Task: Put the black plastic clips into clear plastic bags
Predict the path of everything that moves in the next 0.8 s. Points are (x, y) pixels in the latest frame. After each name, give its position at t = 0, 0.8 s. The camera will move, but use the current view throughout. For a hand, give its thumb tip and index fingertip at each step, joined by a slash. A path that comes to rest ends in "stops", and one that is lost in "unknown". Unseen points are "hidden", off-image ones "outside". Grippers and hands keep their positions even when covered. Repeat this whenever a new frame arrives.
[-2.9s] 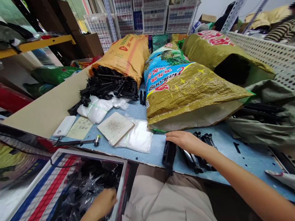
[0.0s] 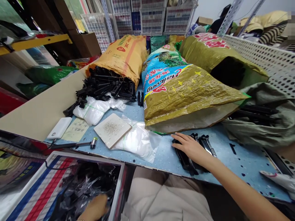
bundle of black plastic clips: (185, 157) (167, 141)
right hand: (184, 147)/(173, 147) (167, 150)/(162, 148)

